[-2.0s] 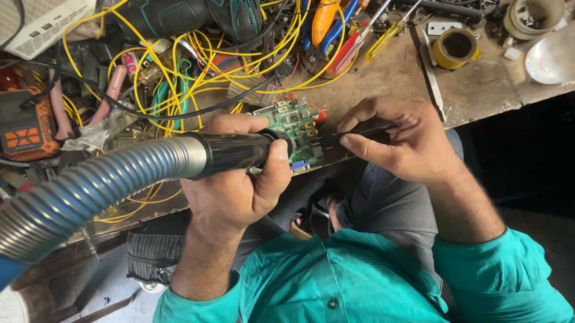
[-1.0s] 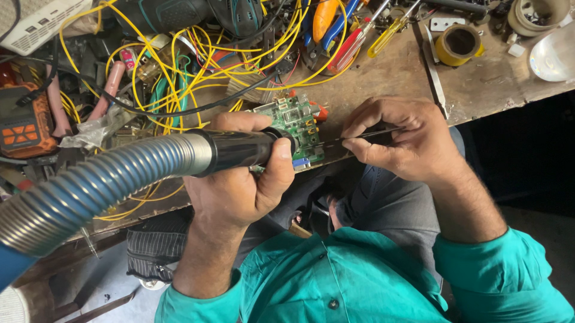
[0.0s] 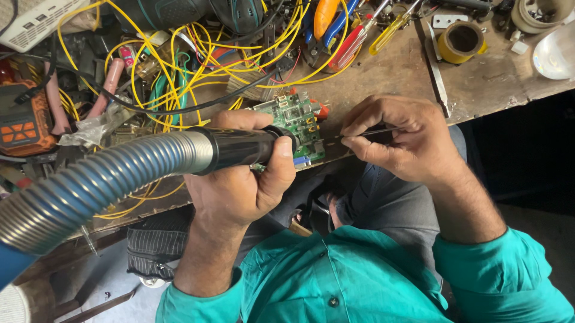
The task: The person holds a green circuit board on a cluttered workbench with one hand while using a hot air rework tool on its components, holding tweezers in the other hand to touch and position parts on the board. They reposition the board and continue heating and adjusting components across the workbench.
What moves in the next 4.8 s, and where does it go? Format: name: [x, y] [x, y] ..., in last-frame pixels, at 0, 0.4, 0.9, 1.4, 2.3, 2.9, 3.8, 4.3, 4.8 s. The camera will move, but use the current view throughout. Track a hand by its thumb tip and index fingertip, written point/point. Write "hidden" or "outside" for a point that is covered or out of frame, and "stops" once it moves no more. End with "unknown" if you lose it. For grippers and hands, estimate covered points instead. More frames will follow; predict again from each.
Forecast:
metal tweezers: [358, 135] [361, 131] [370, 126] [363, 116] [365, 120] [365, 126] [360, 129] stops
right hand: [350, 144]/[355, 135] [355, 139]/[360, 130] [354, 137]/[364, 126] [359, 126]/[359, 114] [352, 136]/[352, 120] [350, 139]/[351, 128] [346, 142]/[346, 131] stops

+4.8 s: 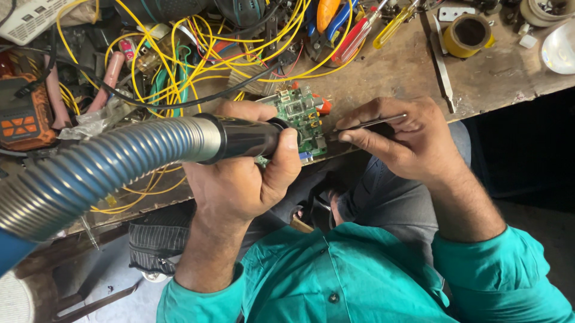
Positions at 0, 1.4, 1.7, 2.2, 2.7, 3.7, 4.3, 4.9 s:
black hot air gun with ribbed hose: [245, 138] [245, 140] [248, 138] [247, 137] [240, 137] [243, 137] [235, 136] [215, 137]
left hand: [294, 131]/[272, 136] [293, 134]/[272, 135] [295, 133]/[272, 135] [295, 132]/[272, 132] [289, 129]/[270, 129] [290, 128]/[269, 130] [287, 130]/[267, 125] [270, 132]/[252, 124]

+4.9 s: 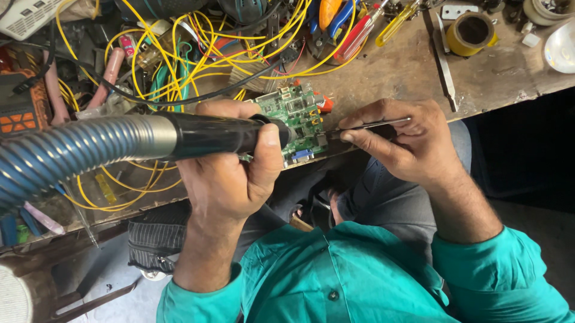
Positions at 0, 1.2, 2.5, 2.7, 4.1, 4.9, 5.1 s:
black hot air gun with ribbed hose: [215, 135] [171, 167] [183, 125] [188, 129] [196, 130] stops
left hand: [271, 130]/[252, 122] [219, 173]/[188, 127] [244, 119]/[216, 101] [248, 122]/[218, 104] [255, 123]/[226, 106] stops

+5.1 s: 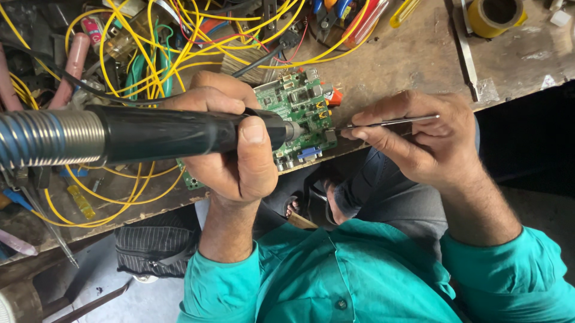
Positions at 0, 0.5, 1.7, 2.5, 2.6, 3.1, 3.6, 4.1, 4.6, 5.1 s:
black hot air gun with ribbed hose: [187, 133] [188, 132] [187, 129] [197, 126] [195, 126] [195, 126] [195, 125] [183, 129] [176, 133] [182, 140]
left hand: [257, 122]/[222, 103] [257, 121]/[223, 102] [255, 118]/[226, 99] [267, 117]/[237, 96] [267, 116]/[237, 97] [266, 117]/[237, 98] [267, 114]/[235, 98] [257, 113]/[223, 98] [252, 119]/[212, 103] [259, 127]/[220, 105]

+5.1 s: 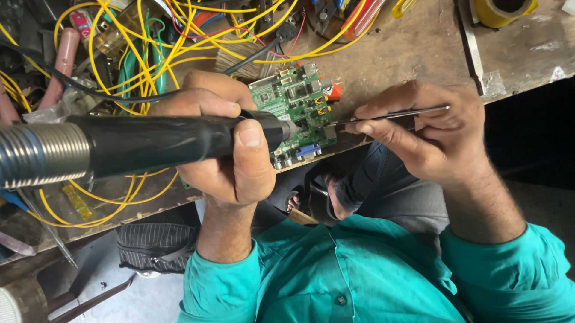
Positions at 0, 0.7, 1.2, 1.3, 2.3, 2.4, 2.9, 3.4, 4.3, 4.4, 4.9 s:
black hot air gun with ribbed hose: [176, 140] [186, 141] [187, 139] [188, 139] [169, 143] [168, 144] [175, 150] [188, 150] stops
left hand: [256, 125]/[215, 104] [264, 125]/[223, 103] [268, 121]/[228, 98] [267, 120]/[226, 98] [251, 123]/[208, 104] [251, 124]/[208, 105] [258, 130]/[213, 111] [268, 128]/[223, 105] [269, 124]/[226, 102] stops

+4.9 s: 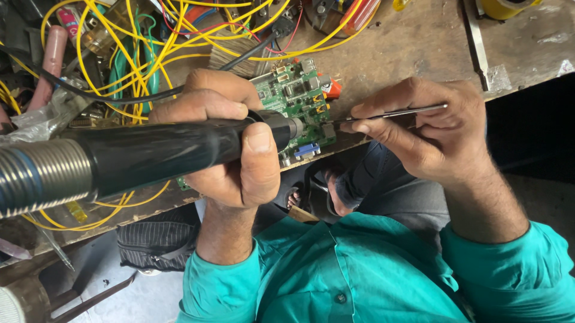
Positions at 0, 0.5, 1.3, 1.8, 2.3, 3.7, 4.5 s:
black hot air gun with ribbed hose: [181, 149] [184, 148] [182, 147] [182, 147] [179, 148] [162, 155] [172, 160]
left hand: [263, 123]/[220, 102] [264, 124]/[223, 104] [264, 123]/[223, 106] [265, 122]/[223, 102] [264, 123]/[221, 103] [249, 125]/[209, 110] [258, 132]/[211, 111]

